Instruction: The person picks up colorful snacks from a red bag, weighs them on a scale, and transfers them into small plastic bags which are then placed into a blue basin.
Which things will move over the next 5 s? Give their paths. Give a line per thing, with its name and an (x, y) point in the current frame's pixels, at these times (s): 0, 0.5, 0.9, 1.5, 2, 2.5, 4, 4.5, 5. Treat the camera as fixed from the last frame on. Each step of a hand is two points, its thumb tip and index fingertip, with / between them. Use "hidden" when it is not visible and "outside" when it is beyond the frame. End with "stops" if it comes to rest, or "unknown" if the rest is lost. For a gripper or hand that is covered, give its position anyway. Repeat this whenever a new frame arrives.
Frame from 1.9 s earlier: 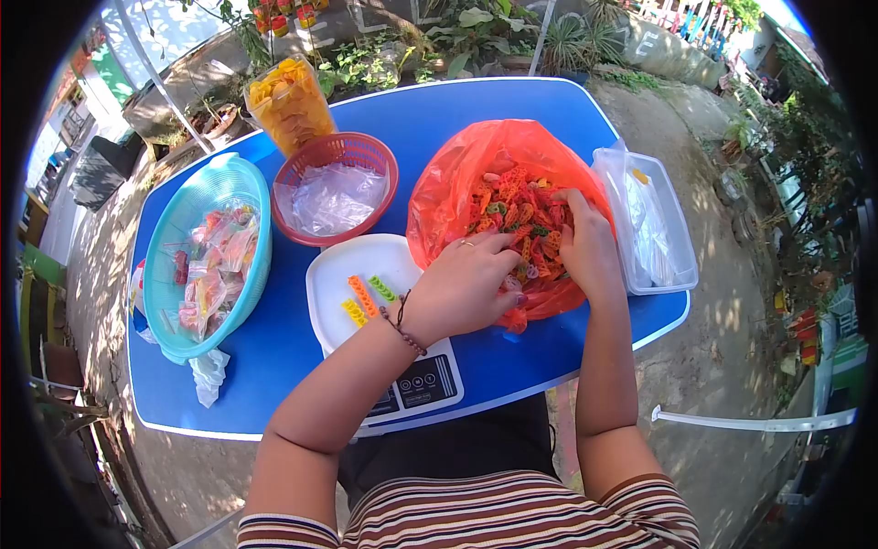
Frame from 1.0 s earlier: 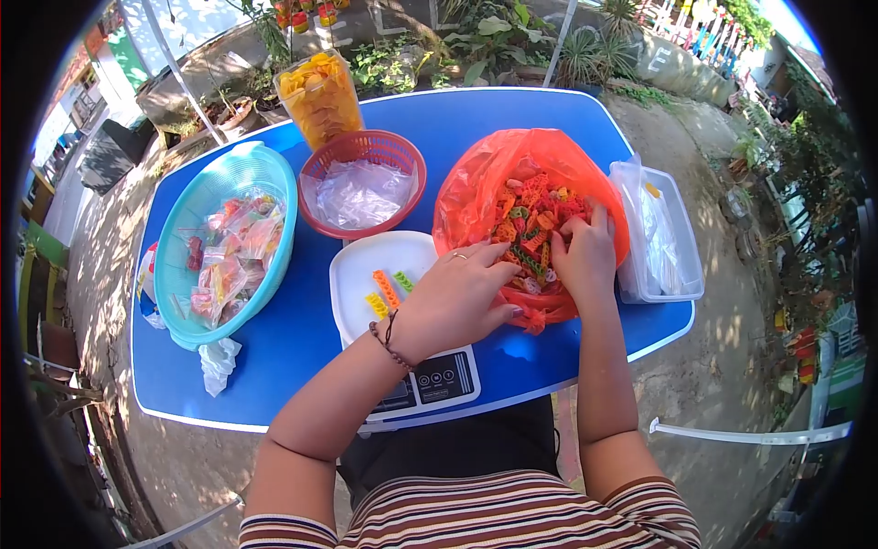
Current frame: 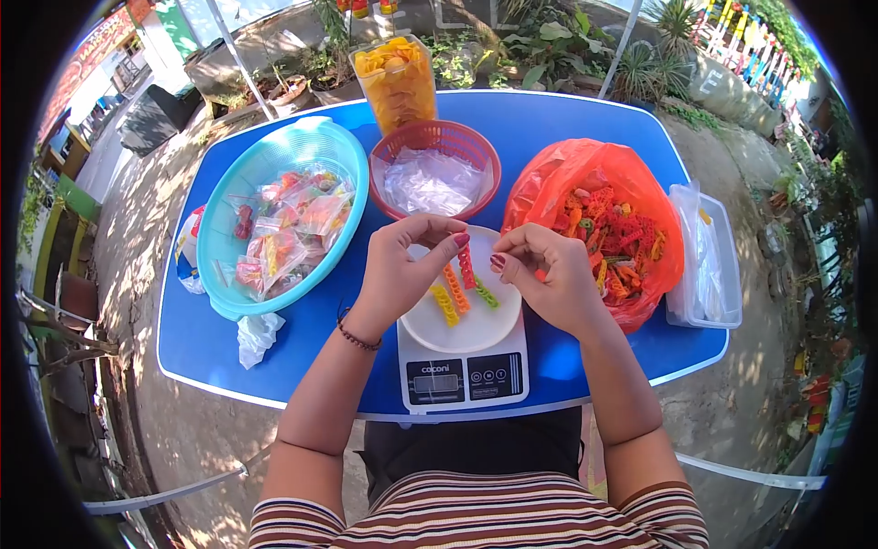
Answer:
red lattice snack stick: (465, 264) (463, 282) (455, 279) (455, 279) (455, 279) (455, 279) (498, 225) (463, 257) (445, 275)
small clear zip bag: hidden hidden hidden hidden hidden (407, 208) (423, 260) (433, 266) (440, 263)
left hand: (463, 243)/(461, 231) (453, 267)/(454, 250) (439, 254)/(440, 238) (424, 237)/(421, 221) (418, 241)/(418, 229) (415, 233)/(390, 192) (441, 262)/(428, 236) (457, 277)/(451, 239) (436, 255)/(444, 235)
right hand: (501, 262)/(501, 252) (500, 276)/(499, 269) (500, 274)/(499, 267) (498, 282)/(494, 275) (451, 260)/(455, 217) (432, 245)/(436, 210) (527, 230)/(524, 221) (493, 252)/(482, 242) (471, 267)/(473, 249)

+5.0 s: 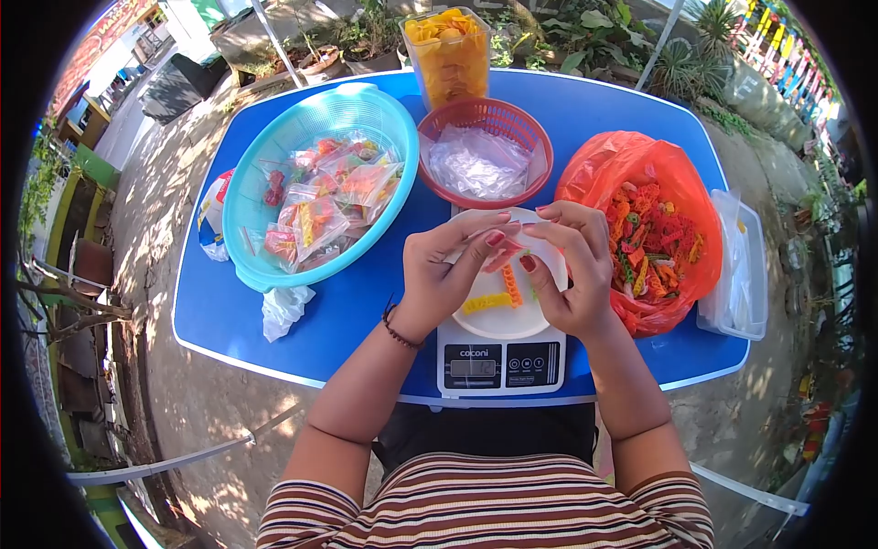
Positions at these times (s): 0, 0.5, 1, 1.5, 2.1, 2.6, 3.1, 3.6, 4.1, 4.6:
red lattice snack stick: (499, 258) (476, 255) (480, 257) (499, 223) (507, 275) (512, 282) (485, 254) (479, 238) (506, 257) (499, 258)
orange lattice snack stick: (510, 284) (524, 264) (538, 242) (516, 231) (558, 223) (533, 237) (476, 246) (469, 235) (497, 256) (495, 250)
yellow lattice snack stick: (486, 302) (486, 302) (486, 302) (486, 302) (486, 302) (486, 302) (486, 302) (490, 258) (523, 232) (490, 258)
small clear zip bag: (497, 244) (471, 238) (476, 242) (486, 214) (495, 261) (503, 264) (485, 237) (472, 228) (496, 244) (500, 243)
left hand: (493, 236)/(501, 215) (451, 201)/(478, 194) (458, 211)/(482, 186) (475, 218)/(488, 180) (499, 244)/(508, 234) (512, 264)/(515, 244) (470, 210)/(482, 209) (460, 204)/(467, 196) (504, 248)/(507, 220) (497, 232)/(504, 214)
right hand: (528, 252)/(534, 233) (505, 271)/(509, 252) (551, 234)/(546, 214) (539, 242)/(543, 231) (577, 239)/(602, 221) (544, 241)/(553, 225) (513, 275)/(524, 266) (515, 259)/(511, 254) (547, 241)/(553, 233) (540, 250)/(537, 226)

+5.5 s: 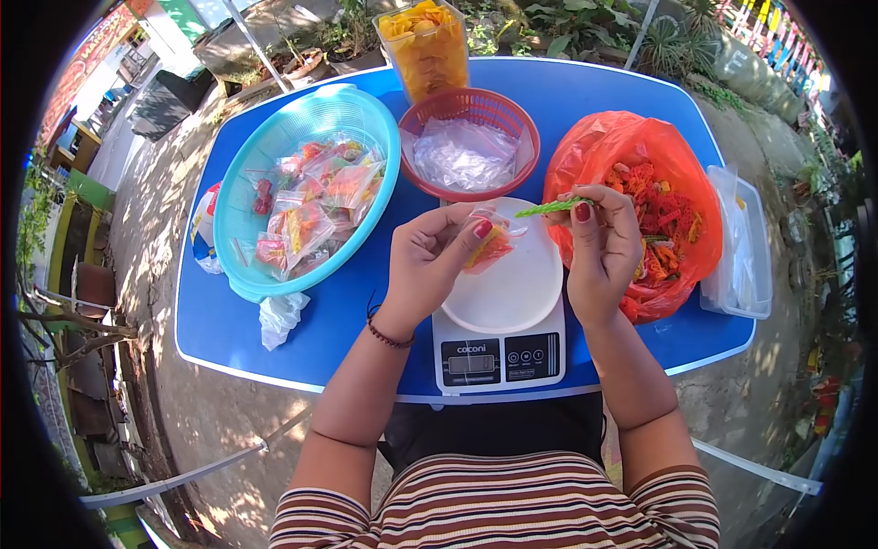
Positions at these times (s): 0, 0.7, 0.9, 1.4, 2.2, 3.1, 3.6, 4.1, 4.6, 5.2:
green lattice snack stick: (549, 207) (523, 222) (511, 231) (479, 245) (436, 261) hidden hidden hidden hidden hidden
small clear zip bag: (490, 239) (496, 248) (502, 247) (489, 242) (494, 246) (345, 174) stops
green lattice snack stick: hidden hidden hidden hidden hidden hidden hidden (628, 253) (628, 253) (636, 269)
left hand: (481, 228)/(487, 213) (494, 245)/(503, 217) (497, 248)/(505, 220) (480, 228)/(496, 216) (485, 241)/(479, 231) (453, 243)/(341, 184) (533, 293)/(523, 215) (616, 292)/(622, 256) (612, 264)/(614, 243) (602, 250)/(613, 245)
right hand: (574, 212)/(576, 192) (535, 225)/(548, 208) (517, 240)/(525, 225) (528, 238)/(530, 227) (511, 246)/(513, 244) (385, 204)/(373, 188) (532, 253)/(523, 233) (665, 216)/(658, 205) (648, 241)/(647, 229) (648, 244)/(645, 227)

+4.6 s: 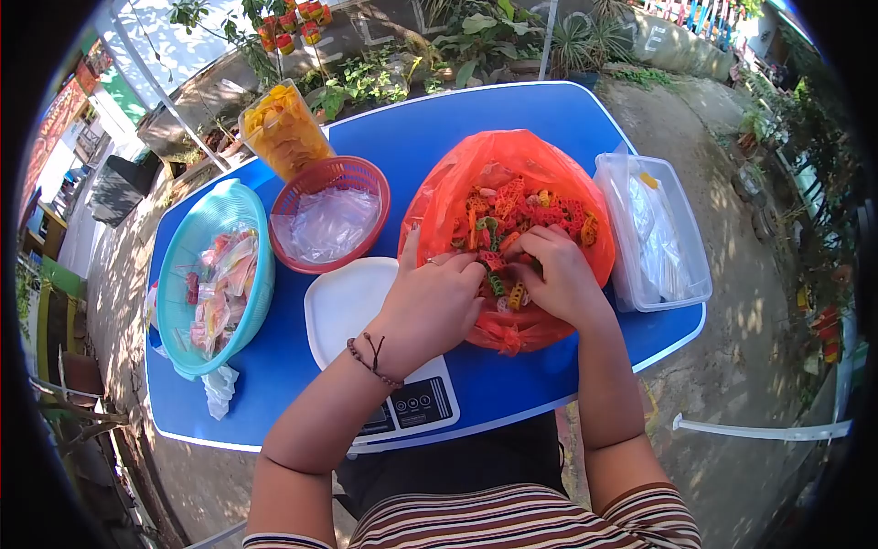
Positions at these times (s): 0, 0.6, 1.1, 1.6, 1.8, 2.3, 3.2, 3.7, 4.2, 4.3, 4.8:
green lattice snack stick: (495, 283) (512, 296) (525, 307) (542, 302) (547, 300) (479, 303) (344, 304) (325, 308) (337, 303) (315, 328) (319, 329)
yellow lattice snack stick: hidden hidden hidden hidden hidden hidden (348, 333) (338, 316) (324, 298) stops
orange lattice snack stick: hidden hidden (519, 255) (541, 231) (564, 216) (564, 221) (551, 248) (424, 298) (395, 314) (389, 317) (385, 328)
red lattice snack stick: hidden hidden hidden hidden (544, 205) (541, 206) (522, 232) (387, 288) (369, 315) (369, 314) (363, 326)
left hand: (476, 299)/(478, 276) (467, 287)/(482, 278) (511, 310)/(509, 302) (512, 305)/(515, 304) (527, 306)/(530, 301) (532, 301)/(532, 293) (352, 311)/(344, 306) (335, 313)/(330, 302) (334, 315)/(328, 296) (336, 316)/(330, 296) (360, 319)/(360, 302)
right hand: (523, 262)/(518, 251) (525, 265)/(519, 249) (525, 265)/(524, 250) (542, 243)/(542, 226) (555, 227)/(561, 212) (553, 226)/(558, 211) (525, 260)/(525, 242) (392, 308)/(393, 296) (377, 329)/(367, 290) (376, 324)/(364, 288) (426, 286)/(423, 271)

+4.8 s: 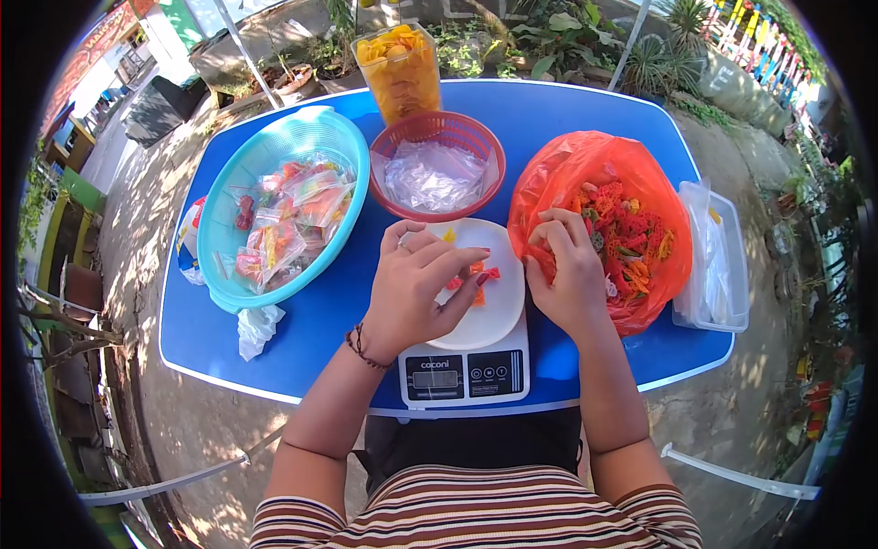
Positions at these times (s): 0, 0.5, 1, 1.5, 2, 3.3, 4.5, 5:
green lattice snack stick: (421, 280) (426, 281) (426, 281) (426, 281) (426, 281) (435, 276) (438, 282) (457, 266)
small clear zip bag: hidden hidden hidden hidden (410, 244) (418, 257) (430, 273) (434, 277)
left hand: (473, 277)/(483, 260) (538, 251)/(555, 245) (519, 259)/(538, 246) (412, 244)/(416, 206) (386, 240)/(412, 239) (408, 254)/(414, 244) (433, 278)/(444, 270) (439, 285)/(453, 266)
right hand: (534, 259)/(539, 244) (544, 257)/(541, 243) (564, 241)/(559, 226) (434, 236)/(434, 213) (420, 242)/(411, 219) (447, 282)/(439, 269) (471, 287)/(463, 264) (455, 290)/(467, 262)

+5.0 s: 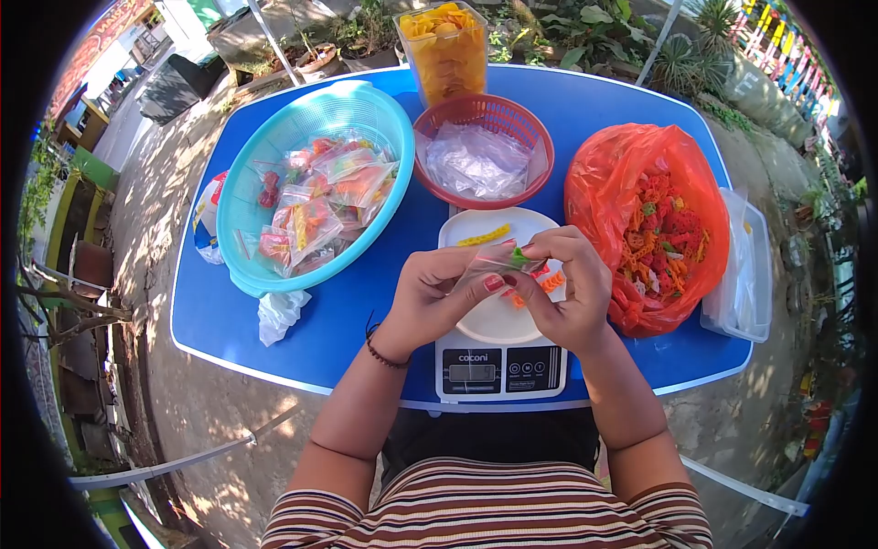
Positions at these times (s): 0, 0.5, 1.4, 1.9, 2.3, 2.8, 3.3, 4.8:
green lattice snack stick: (516, 258) (477, 286) (464, 264) (479, 291) (486, 295) (480, 301) stops
orange lattice snack stick: (540, 288) (540, 288) (540, 288) (540, 288) (540, 288) (540, 288) (540, 288) (493, 273)
red lattice snack stick: (525, 279) (525, 279) (509, 274) (524, 242) (513, 254) (495, 275) (479, 288) (480, 292)
small clear zip bag: (488, 268) (477, 266) (449, 243) (477, 274) (484, 277) stops
left hand: (494, 277)/(508, 258) (467, 249)/(486, 242) (444, 230)/(456, 212) (484, 269)/(485, 249) (485, 270)/(498, 248) stops
right hand: (509, 282)/(526, 255) (525, 285)/(527, 261) (515, 275)/(501, 268) (555, 246)/(562, 228) (540, 252)/(537, 244) (526, 267)/(517, 264) (519, 286)/(517, 260) (516, 272)/(509, 260)

